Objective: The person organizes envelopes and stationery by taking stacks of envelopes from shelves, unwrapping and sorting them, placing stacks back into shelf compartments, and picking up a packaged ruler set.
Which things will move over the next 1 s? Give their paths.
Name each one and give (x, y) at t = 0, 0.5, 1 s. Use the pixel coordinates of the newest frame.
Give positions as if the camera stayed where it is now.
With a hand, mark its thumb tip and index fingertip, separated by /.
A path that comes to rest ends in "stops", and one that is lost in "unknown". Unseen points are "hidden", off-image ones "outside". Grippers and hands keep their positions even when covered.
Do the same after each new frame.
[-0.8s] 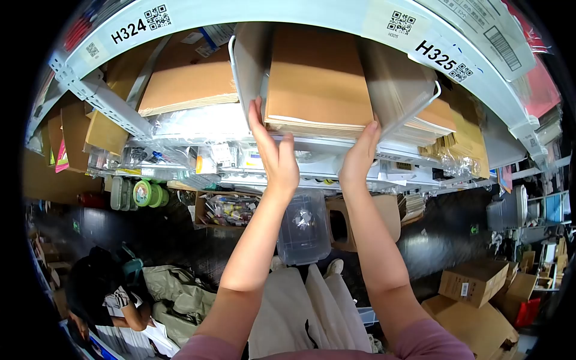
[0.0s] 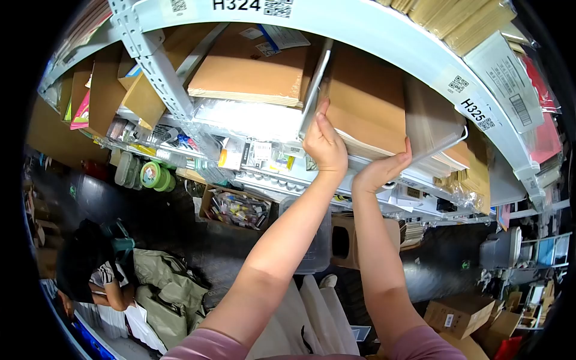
stack of brown envelopes: (367, 106) (344, 109) (344, 109)
packaged ruler set: (280, 39) (280, 39) (261, 29)
left hand: (318, 113)/(325, 101) (267, 238)/(266, 230) (208, 245)/(208, 241)
right hand: (410, 156)/(406, 138) (243, 146)/(244, 125) (261, 36)/(268, 36)

